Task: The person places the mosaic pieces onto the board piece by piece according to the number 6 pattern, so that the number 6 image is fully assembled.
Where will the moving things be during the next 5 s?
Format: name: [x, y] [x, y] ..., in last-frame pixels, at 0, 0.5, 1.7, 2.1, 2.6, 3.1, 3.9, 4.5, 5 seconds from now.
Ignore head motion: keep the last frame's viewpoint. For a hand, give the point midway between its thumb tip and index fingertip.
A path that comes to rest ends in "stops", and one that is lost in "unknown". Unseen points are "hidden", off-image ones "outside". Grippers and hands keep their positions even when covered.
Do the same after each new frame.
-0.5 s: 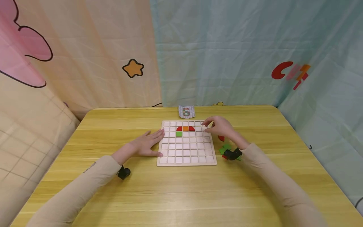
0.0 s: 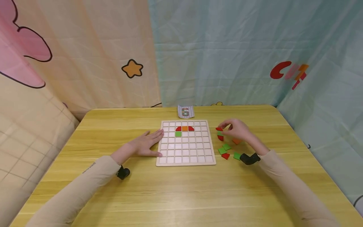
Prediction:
orange square tile: [237, 141] [237, 141] [237, 141] [237, 141] [237, 142] [236, 141] [227, 135] [209, 132] [197, 131]
right hand: [219, 131] [234, 136] [239, 143] [237, 142] [237, 142] [236, 143] [225, 137] [208, 133] [196, 133]

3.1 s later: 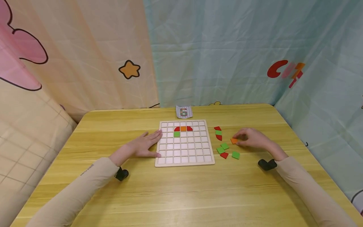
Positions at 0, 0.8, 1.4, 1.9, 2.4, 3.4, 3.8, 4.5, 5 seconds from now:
orange square tile: [234, 141] [225, 135] [207, 132] [196, 131] [185, 132] [176, 139] stops
right hand: [234, 142] [223, 137] [206, 133] [194, 133] [184, 134] [175, 140] [175, 140] [178, 139] [190, 131]

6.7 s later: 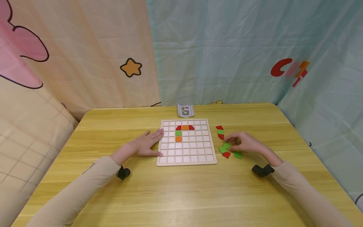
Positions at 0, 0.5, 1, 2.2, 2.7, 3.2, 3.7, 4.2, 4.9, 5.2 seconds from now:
green square tile: [227, 146] [227, 146] [227, 146] [220, 138] [216, 136] [208, 133] [199, 132] [191, 134] [185, 138] [185, 138]
right hand: [225, 146] [226, 147] [227, 148] [220, 139] [215, 138] [207, 135] [197, 134] [189, 136] [184, 139] [184, 140]

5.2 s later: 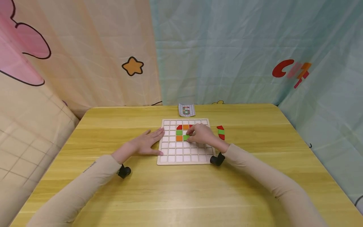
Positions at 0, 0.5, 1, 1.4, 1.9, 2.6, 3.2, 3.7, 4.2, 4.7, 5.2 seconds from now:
right hand: [184, 139] [185, 140] [192, 133] [204, 127] [217, 126] [219, 128] [224, 129] [227, 132] [225, 132] [224, 130] [217, 127]

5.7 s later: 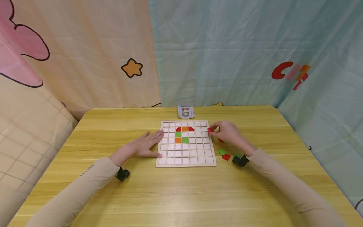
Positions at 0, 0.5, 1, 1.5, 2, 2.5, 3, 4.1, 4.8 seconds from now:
red quarter-circle tile: [210, 131] [201, 132] [194, 135] [192, 139] stops
right hand: [208, 132] [197, 134] [192, 138] [190, 141] [189, 142] [192, 140] [204, 136] [219, 133] [217, 133]

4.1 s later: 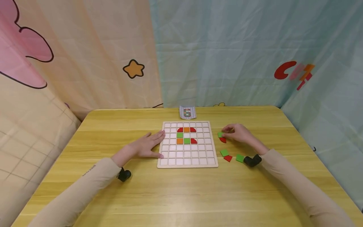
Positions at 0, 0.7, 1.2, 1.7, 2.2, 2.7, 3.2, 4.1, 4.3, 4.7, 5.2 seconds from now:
green square tile: [221, 134] [220, 133] [218, 132] [213, 134] [206, 137] [200, 141] [195, 146] stops
right hand: [221, 133] [218, 134] [217, 133] [212, 136] [205, 139] [198, 143] [194, 147] [193, 148] [193, 148] [194, 147] [206, 142]

